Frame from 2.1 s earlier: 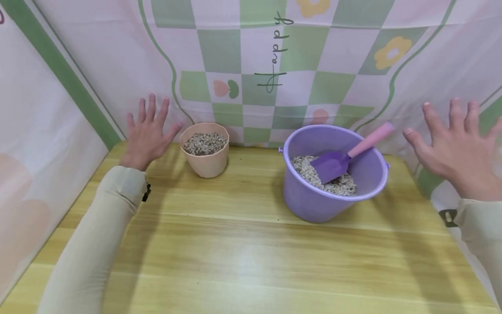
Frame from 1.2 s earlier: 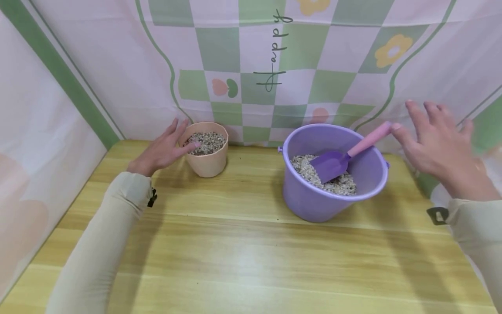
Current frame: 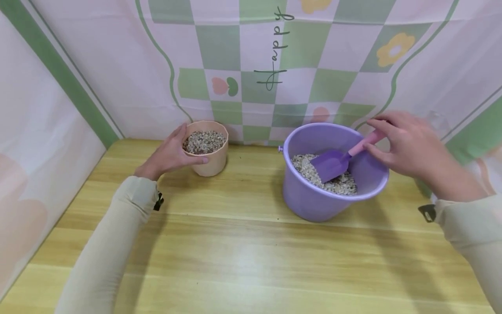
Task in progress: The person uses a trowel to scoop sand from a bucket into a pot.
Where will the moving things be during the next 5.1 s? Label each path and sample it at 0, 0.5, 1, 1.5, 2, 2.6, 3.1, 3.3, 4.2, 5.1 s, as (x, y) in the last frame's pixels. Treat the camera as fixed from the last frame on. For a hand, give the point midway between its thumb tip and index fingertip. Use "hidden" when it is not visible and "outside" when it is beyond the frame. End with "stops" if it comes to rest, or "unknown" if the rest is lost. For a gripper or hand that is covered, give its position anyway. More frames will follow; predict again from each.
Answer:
small peach flower pot: (206, 148) (206, 148) (206, 148) (207, 149) (209, 151) (213, 154) (216, 157) (217, 157) (227, 165) (231, 173)
purple trowel with pink handle: (346, 157) (346, 157) (346, 158) (347, 159) (349, 161) (352, 162) (353, 163) (354, 164) (355, 168) (357, 173)
left hand: (208, 140) (206, 140) (206, 140) (207, 141) (209, 144) (213, 146) (217, 150) (218, 151) (226, 157) (231, 164)
right hand: (377, 136) (374, 143) (375, 145) (377, 150) (375, 157) (379, 159) (384, 159) (382, 161) (388, 164) (383, 173)

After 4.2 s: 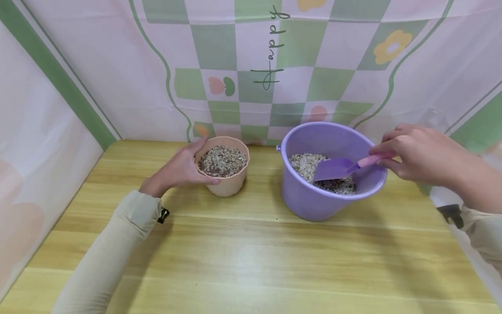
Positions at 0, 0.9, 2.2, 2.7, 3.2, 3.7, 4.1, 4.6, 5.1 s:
small peach flower pot: (224, 166) (228, 173) (230, 175) (224, 170) stops
purple trowel with pink handle: (354, 167) (355, 172) (355, 178) (357, 176) (361, 177) (359, 177) (356, 175) stops
left hand: (224, 157) (228, 165) (233, 164) (249, 155) (303, 154) (311, 157) stops
right hand: (386, 163) (382, 172) (373, 181) (378, 179) (381, 179) (384, 176) (382, 174) (377, 178) (373, 177)

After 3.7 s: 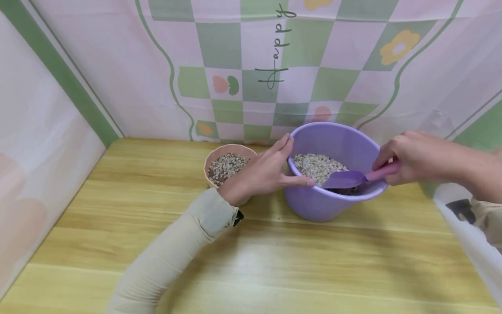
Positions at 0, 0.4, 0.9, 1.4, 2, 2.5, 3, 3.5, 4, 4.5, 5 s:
purple trowel with pink handle: (363, 178) (360, 176) (361, 176) (358, 178) (351, 178) (347, 178) (346, 178) (342, 176) (342, 176) (342, 176) (334, 173)
right hand: (388, 177) (386, 175) (381, 179) (378, 178) (370, 179) (367, 180) (366, 179) (364, 178) (362, 179) (362, 178) (353, 174)

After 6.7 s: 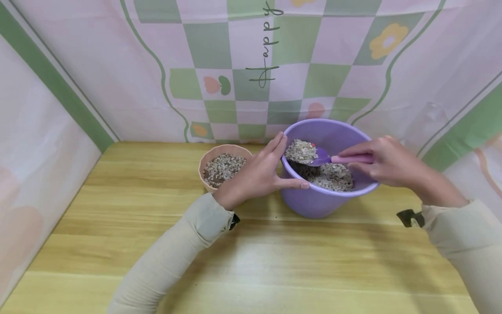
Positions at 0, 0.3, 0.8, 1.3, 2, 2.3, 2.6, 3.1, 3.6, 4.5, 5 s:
purple trowel with pink handle: (330, 160) (333, 157) (337, 155) (341, 153) (347, 154) (350, 153) (348, 153) (343, 152) (336, 152) (304, 157) (286, 161)
right hand: (352, 164) (357, 163) (363, 162) (369, 162) (377, 162) (380, 161) (376, 159) (373, 159) (366, 161) (329, 164) (309, 166)

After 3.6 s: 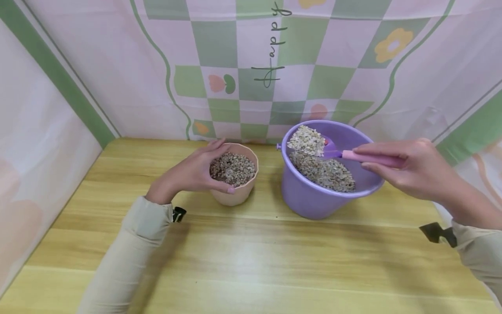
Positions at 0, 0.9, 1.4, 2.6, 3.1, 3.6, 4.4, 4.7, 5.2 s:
purple trowel with pink handle: (340, 154) (309, 158) (291, 161) (268, 163) (265, 162) (263, 161) (262, 154) (265, 148) (288, 132)
left hand: (244, 166) (230, 164) stops
right hand: (370, 162) (335, 164) (314, 167) (288, 166) (286, 162) (283, 162) (277, 157) (283, 152) (310, 137)

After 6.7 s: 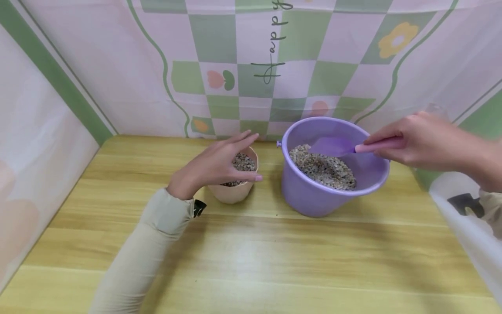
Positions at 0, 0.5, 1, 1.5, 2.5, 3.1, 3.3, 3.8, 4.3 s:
purple trowel with pink handle: (353, 149) (353, 158) (360, 166) (361, 166) (353, 169) (350, 171) (347, 171) stops
left hand: (270, 155) (292, 155) (310, 155) (311, 158) unknown
right hand: (379, 153) (379, 162) (382, 169) (377, 171) (368, 173) (365, 174) (364, 174) (357, 174) (357, 174)

